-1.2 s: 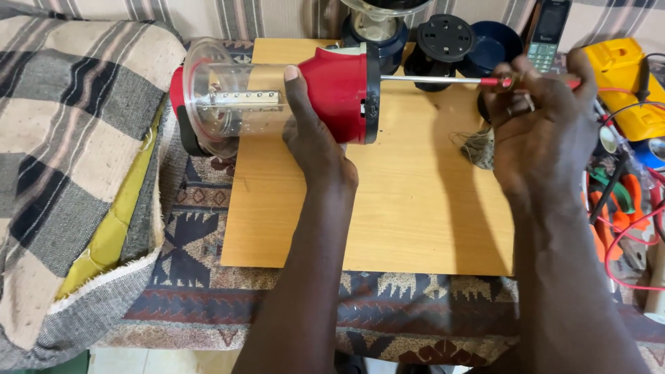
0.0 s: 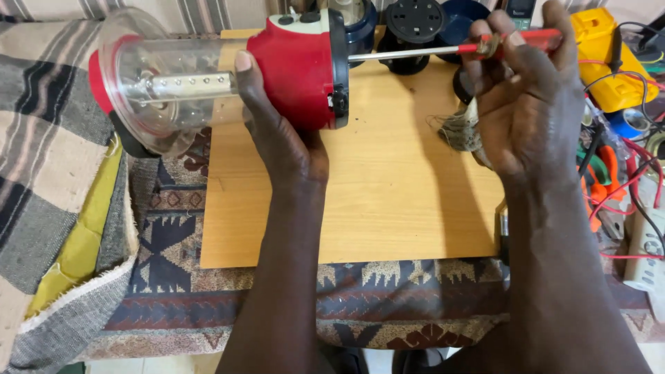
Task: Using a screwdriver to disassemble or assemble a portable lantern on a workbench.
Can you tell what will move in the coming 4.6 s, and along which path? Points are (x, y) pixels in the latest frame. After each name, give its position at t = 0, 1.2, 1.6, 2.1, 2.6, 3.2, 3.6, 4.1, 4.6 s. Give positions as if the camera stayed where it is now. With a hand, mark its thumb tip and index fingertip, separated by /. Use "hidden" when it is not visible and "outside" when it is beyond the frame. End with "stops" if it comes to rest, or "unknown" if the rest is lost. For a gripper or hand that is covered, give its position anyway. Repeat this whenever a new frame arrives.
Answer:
red lantern with clear globe: (226, 81) (237, 97) (236, 81) (234, 73) (240, 74) (238, 77) (239, 79) (238, 81) (246, 80)
red-handled screwdriver: (459, 49) (479, 65) (488, 64) (483, 47) (495, 51) (491, 54) (494, 51) (492, 53) (494, 57)
left hand: (241, 65)/(266, 44) (257, 91)/(278, 54) (261, 75)/(283, 38) (248, 58)/(278, 33) (261, 63)/(286, 38) (258, 64)/(284, 39) (262, 67)/(284, 44) (260, 67)/(283, 42) (265, 67)/(287, 48)
right hand: (512, 42)/(548, 7) (532, 42)/(556, 36) (548, 39)/(581, 16) (547, 24)/outside (568, 21)/outside (555, 42)/outside (558, 39)/outside (564, 32)/outside (588, 26)/outside

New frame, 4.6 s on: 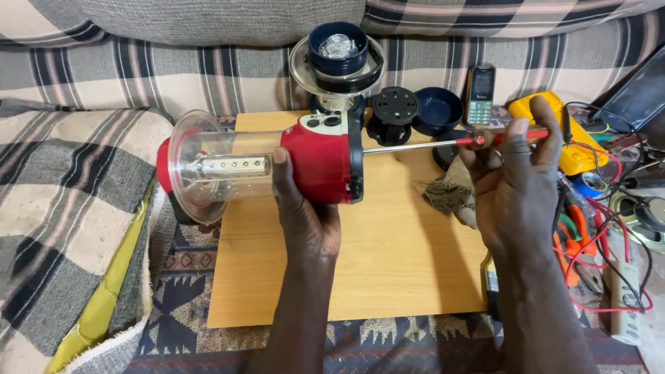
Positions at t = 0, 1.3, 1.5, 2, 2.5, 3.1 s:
red-handled screwdriver: (458, 142) (449, 139) (453, 140) (445, 136) (440, 141) (443, 142)
right hand: (521, 124)/(532, 102) (497, 130)/(526, 96) (509, 124)/(530, 96) (487, 135)/(519, 97) (482, 137)/(509, 106) (487, 127)/(505, 109)

